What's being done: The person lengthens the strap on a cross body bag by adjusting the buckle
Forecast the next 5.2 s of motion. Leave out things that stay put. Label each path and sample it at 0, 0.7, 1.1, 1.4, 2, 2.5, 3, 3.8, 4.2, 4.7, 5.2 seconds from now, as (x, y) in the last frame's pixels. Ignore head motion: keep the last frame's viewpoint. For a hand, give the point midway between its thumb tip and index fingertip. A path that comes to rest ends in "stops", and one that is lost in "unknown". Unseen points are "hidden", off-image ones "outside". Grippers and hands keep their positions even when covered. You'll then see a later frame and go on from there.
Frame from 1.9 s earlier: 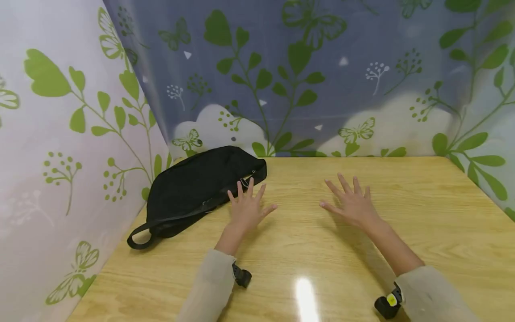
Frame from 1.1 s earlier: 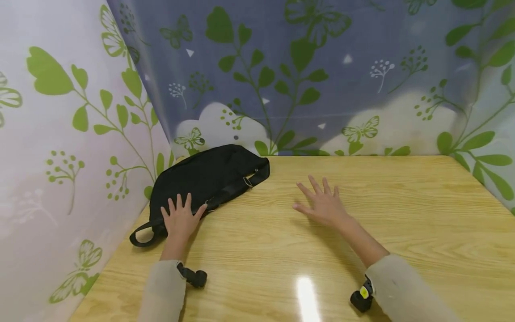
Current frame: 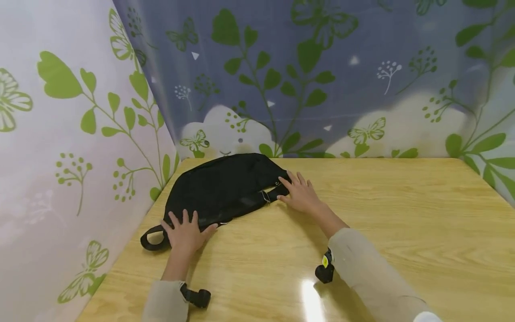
black crossbody bag with adjustable strap: (223, 189) (228, 188) (243, 187) (245, 187) (253, 188) (272, 187) (284, 187) (303, 188) (314, 188) stops
left hand: (209, 215) (204, 216) (212, 212) (214, 212) (212, 210) (227, 207) (240, 204) unknown
right hand: (277, 186) (287, 193) (299, 201) (295, 192) (301, 197) (316, 201) (328, 201) (349, 205) (361, 206) (364, 204) (344, 208)

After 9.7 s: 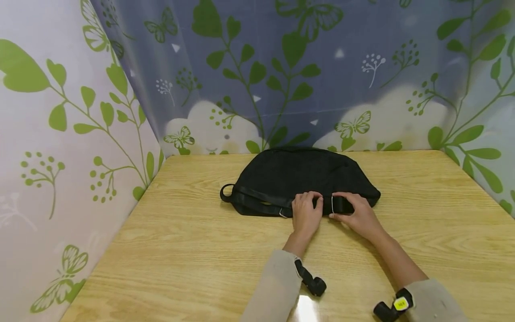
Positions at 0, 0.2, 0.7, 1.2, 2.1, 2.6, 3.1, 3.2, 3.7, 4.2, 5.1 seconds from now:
left hand: (320, 196) (319, 198) (324, 199) (324, 201) (335, 208) (330, 206) (329, 204) (331, 206) (331, 207) (329, 204) (327, 204)
right hand: (329, 203) (329, 203) (328, 205) (336, 205) (337, 204) (341, 201) (345, 199) (343, 199) (337, 203) (345, 201) (343, 197)

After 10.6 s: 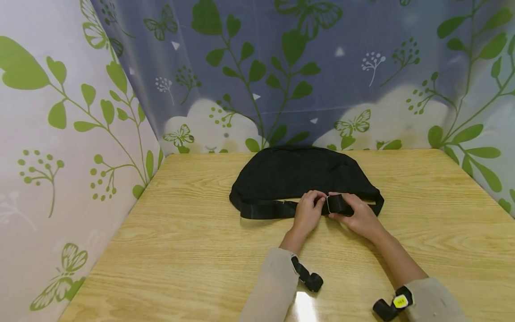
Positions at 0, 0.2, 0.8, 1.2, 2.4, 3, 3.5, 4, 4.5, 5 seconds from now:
left hand: (322, 196) (322, 196) (323, 197) (331, 201) (325, 203) (326, 200) (329, 204) stops
right hand: (327, 203) (328, 202) (332, 205) (332, 205) (333, 203) (337, 201) (331, 200) (332, 200) (338, 200) (330, 201)

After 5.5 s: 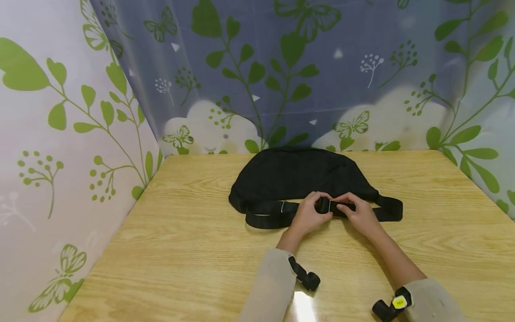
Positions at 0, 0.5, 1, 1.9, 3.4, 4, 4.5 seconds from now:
left hand: (328, 204) (328, 203) (328, 204) (326, 203) (321, 198) (320, 197) (317, 195)

